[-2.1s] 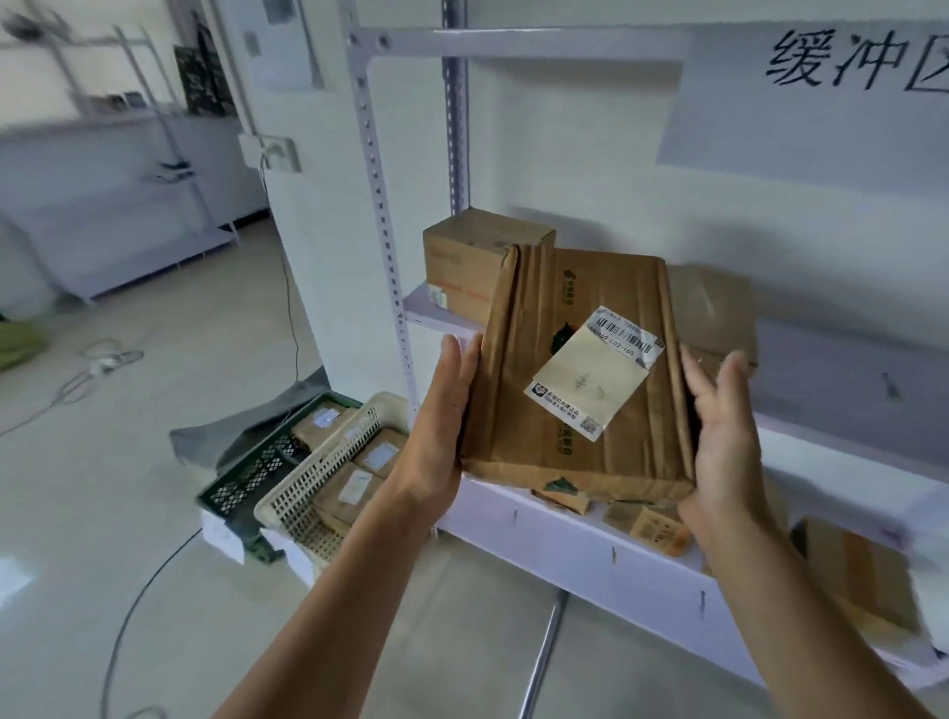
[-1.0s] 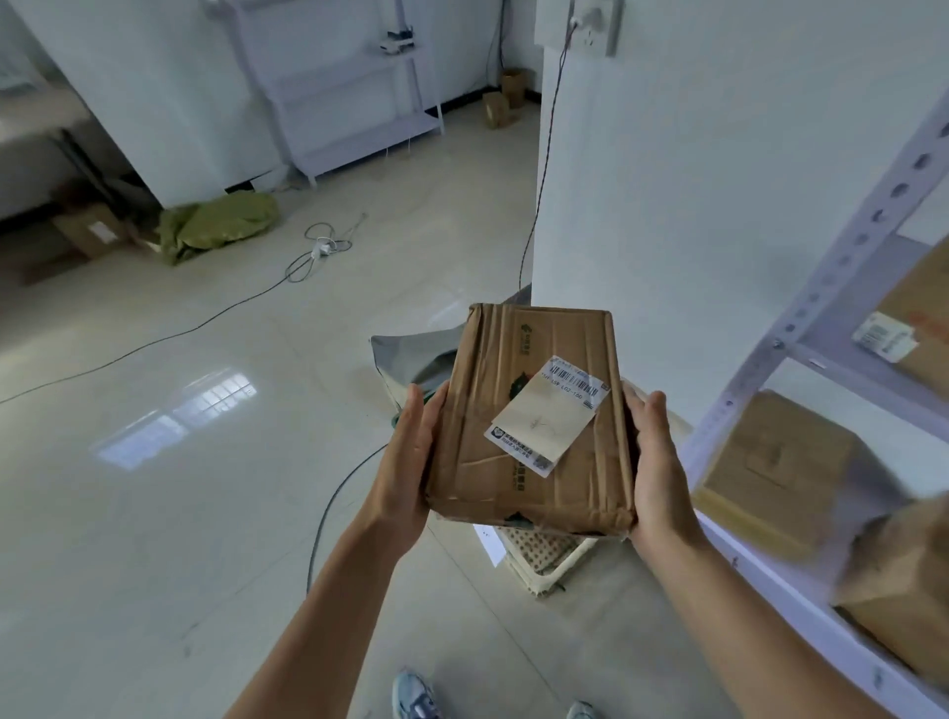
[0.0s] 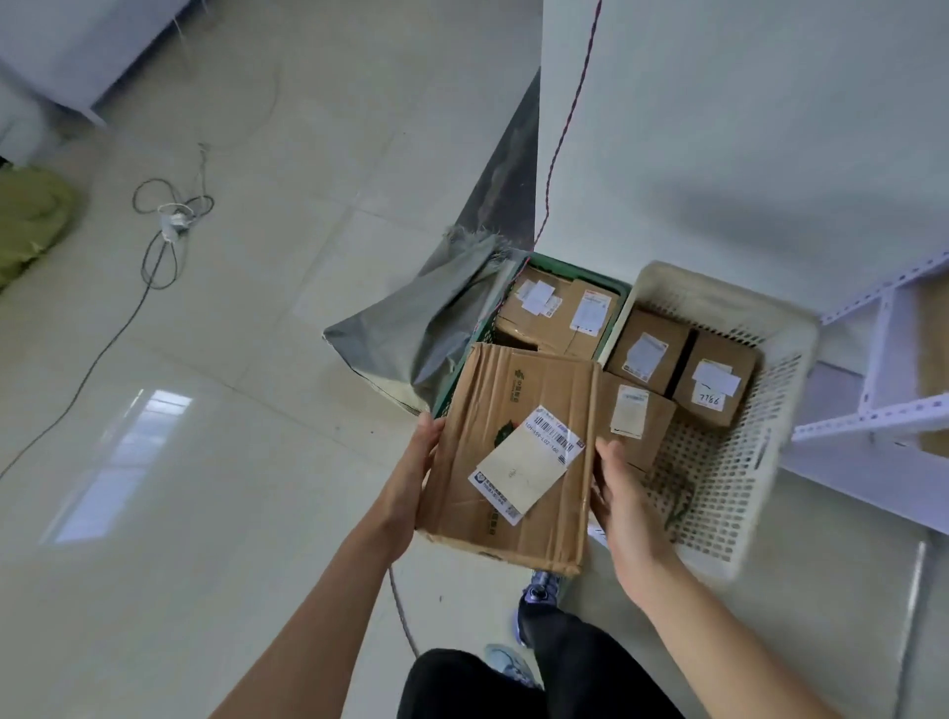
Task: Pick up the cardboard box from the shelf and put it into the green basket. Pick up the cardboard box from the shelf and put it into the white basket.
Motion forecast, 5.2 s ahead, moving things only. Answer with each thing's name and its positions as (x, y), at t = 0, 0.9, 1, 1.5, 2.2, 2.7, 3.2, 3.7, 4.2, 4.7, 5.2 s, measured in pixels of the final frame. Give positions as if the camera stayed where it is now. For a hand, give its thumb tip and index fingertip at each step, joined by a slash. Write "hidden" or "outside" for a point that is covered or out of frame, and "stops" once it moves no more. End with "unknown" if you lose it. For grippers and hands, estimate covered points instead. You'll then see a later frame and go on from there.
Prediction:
flat creased cardboard box with slanted label: (512, 457) (481, 401) (480, 399) (485, 397) (484, 397) (479, 379) (479, 379) hidden hidden hidden hidden
left hand: (426, 410)/(456, 420) (459, 385)/(466, 399) (463, 384)/(463, 396) (475, 396)/(467, 401) (471, 406)/(467, 411) (481, 377)/(489, 388) (564, 260)/(582, 268) outside unknown
right hand: (606, 443)/(582, 435) (526, 415)/(523, 419) (524, 418)/(507, 409) (520, 416)/(515, 417) (519, 410)/(515, 415) (539, 386)/(539, 385) (689, 312)/(683, 300) unknown

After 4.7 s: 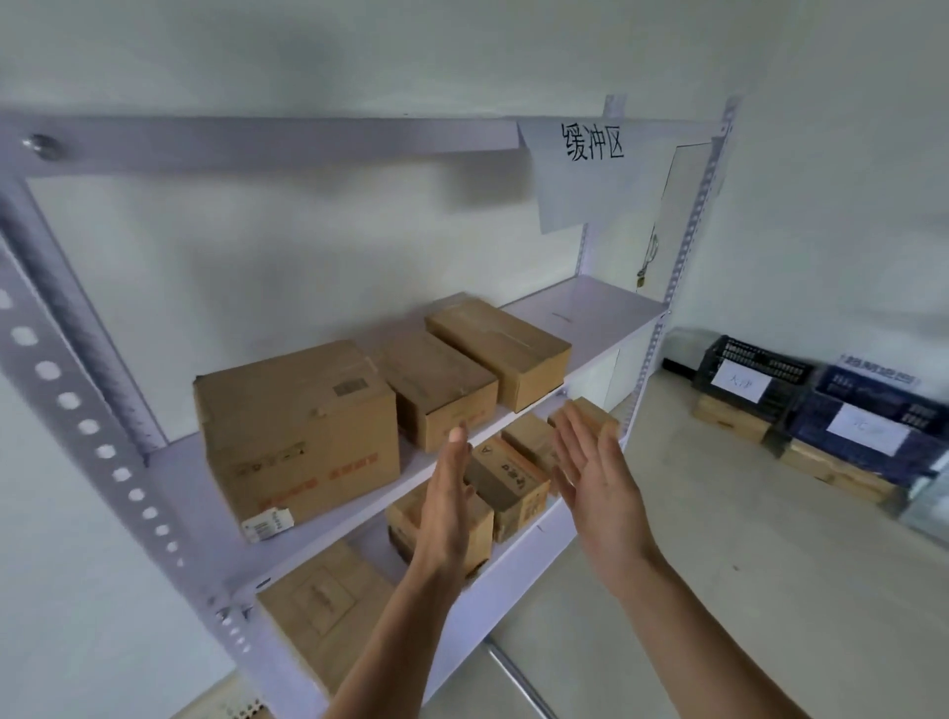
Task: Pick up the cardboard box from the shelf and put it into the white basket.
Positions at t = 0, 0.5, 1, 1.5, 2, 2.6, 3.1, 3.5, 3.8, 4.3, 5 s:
long cardboard box with clear tape: (500, 348) (500, 348) (500, 348) (500, 348) (512, 343) (527, 307) (533, 307) (530, 289) (535, 324) (541, 345) (564, 322)
left hand: (457, 429)/(459, 418) (502, 354)/(484, 361) (521, 311)/(498, 324) (515, 304)/(473, 335) (479, 320)/(500, 328) (513, 268)/(500, 280) (510, 286)/(505, 298) (505, 285)/(512, 283) (503, 313)/(529, 310) (519, 327)/(522, 326) (558, 331)/(524, 329)

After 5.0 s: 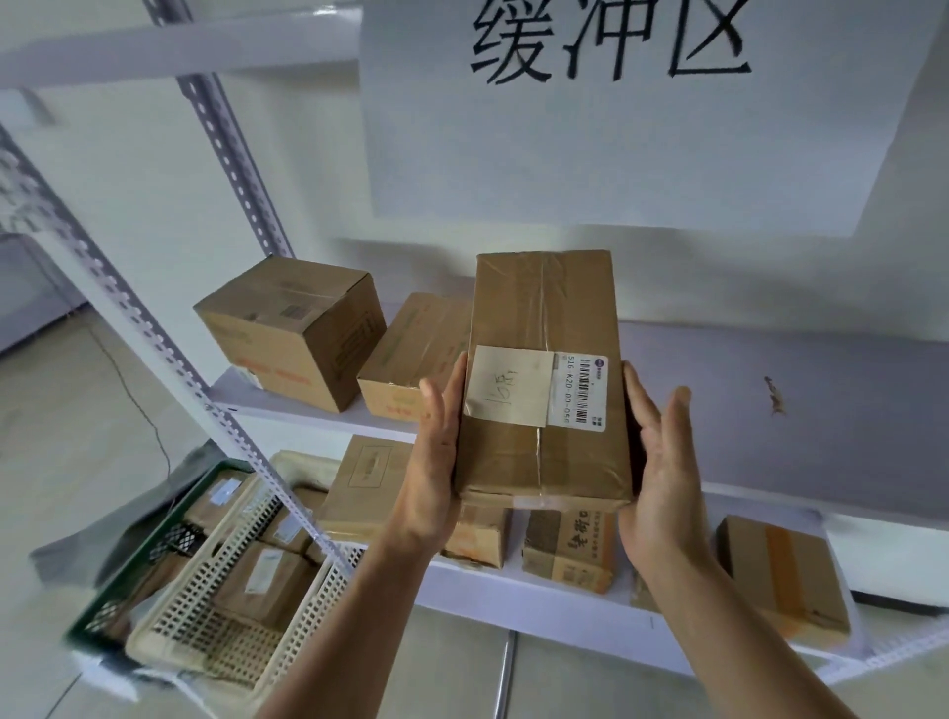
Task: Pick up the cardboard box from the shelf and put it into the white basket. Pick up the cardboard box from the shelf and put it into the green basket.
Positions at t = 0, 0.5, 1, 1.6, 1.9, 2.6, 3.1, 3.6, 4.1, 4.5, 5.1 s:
long cardboard box with clear tape: (543, 379) (289, 506) (118, 553) (101, 505) (116, 516) (216, 579) (276, 605) (282, 603) (292, 598) (289, 592) (240, 560)
left hand: (427, 375)/(464, 352) (142, 510)/(238, 456) outside/(81, 525) outside/(73, 484) (39, 495)/(99, 497) (176, 550)/(206, 566) (241, 587)/(260, 602) (260, 578)/(272, 604) (268, 573)/(285, 595) (267, 576)/(283, 594) (232, 535)/(258, 538)
right hand: (678, 391)/(621, 359) (418, 526)/(405, 469) (188, 560)/(203, 515) (144, 487)/(172, 479) (140, 502)/(174, 502) (226, 574)/(241, 589) (287, 605)/(298, 622) (290, 609)/(309, 617) (301, 611)/(315, 617) (291, 598)/(309, 608) (264, 556)/(292, 557)

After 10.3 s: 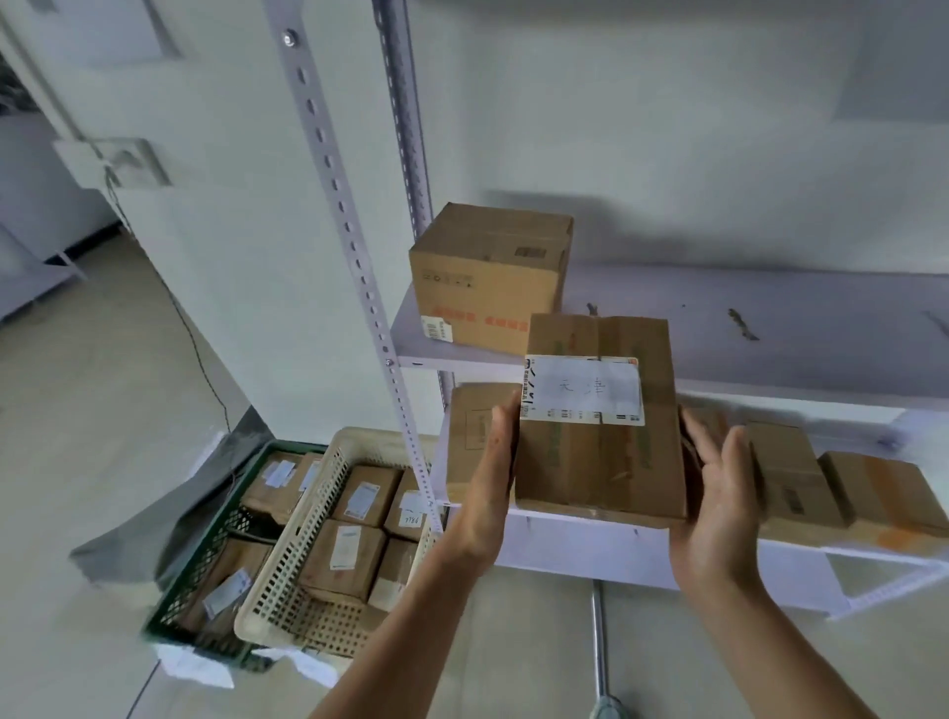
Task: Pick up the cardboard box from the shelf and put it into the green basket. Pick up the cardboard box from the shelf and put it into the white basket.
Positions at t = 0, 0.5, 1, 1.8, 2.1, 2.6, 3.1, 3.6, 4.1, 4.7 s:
small cardboard box with green and red print: (599, 418) (321, 544) (166, 555) (163, 564) (199, 569) (212, 567) stops
left hand: (493, 409)/(538, 393) (181, 561)/(258, 521) (60, 553)/(120, 542) (128, 550)/(138, 547) (167, 541)/(184, 560) (194, 550)/(201, 562) (189, 532)/(205, 543) (174, 471)/(208, 474) (190, 479)/(252, 473) (322, 351)/(368, 324)
right hand: (739, 431)/(679, 398) (398, 538)/(389, 507) (206, 514)/(215, 514) (197, 555)/(192, 556) (221, 563)/(228, 573) (229, 565)/(222, 566) (232, 544)/(244, 551) (217, 487)/(245, 486) (253, 513)/(297, 488) (483, 439)/(493, 409)

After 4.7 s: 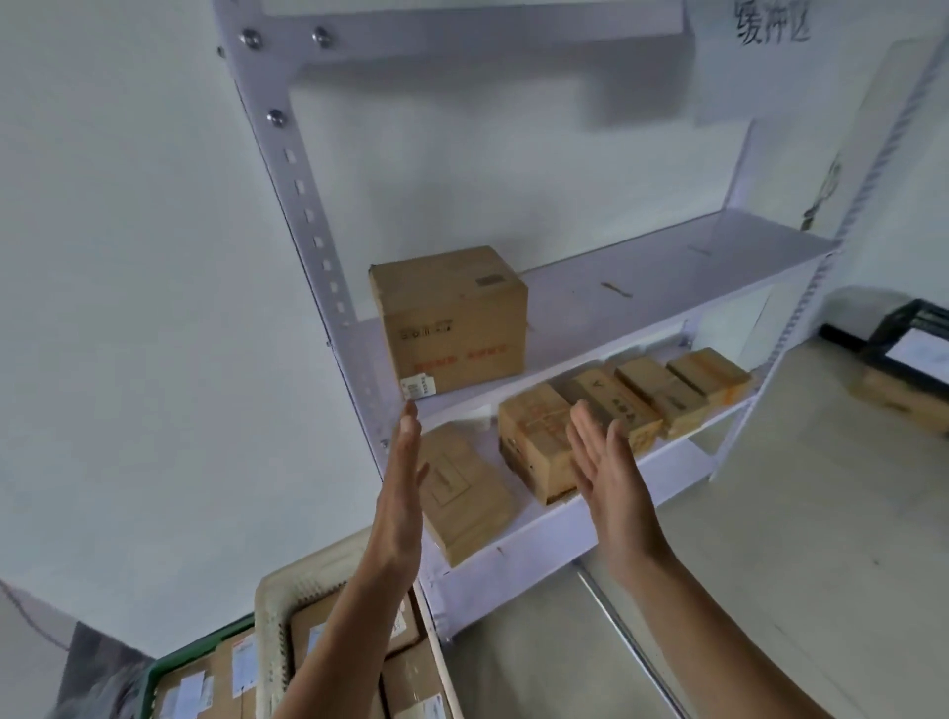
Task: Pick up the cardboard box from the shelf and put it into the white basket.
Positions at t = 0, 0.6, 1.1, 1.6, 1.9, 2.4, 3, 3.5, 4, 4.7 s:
large cardboard box with red print and striped tape: (449, 320) (449, 320) (461, 299) (482, 304) (484, 321) (482, 300) (481, 306) (504, 331) (514, 451) (374, 645)
left hand: (403, 430)/(408, 391) (373, 307)/(399, 295) (349, 296)/(381, 298) (384, 318)/(424, 322) (398, 317)/(420, 324) (381, 297)/(423, 295) (389, 299)/(419, 296) (426, 335)/(424, 331) (400, 507)/(429, 470) (247, 715)/(302, 655)
right hand: (604, 423)/(571, 405) (576, 267)/(544, 280) (551, 244)/(505, 266) (578, 259)/(532, 284) (581, 265)/(527, 293) (577, 245)/(527, 269) (572, 256)/(520, 277) (619, 307)/(560, 316) (642, 402)/(583, 397) (461, 559)/(421, 581)

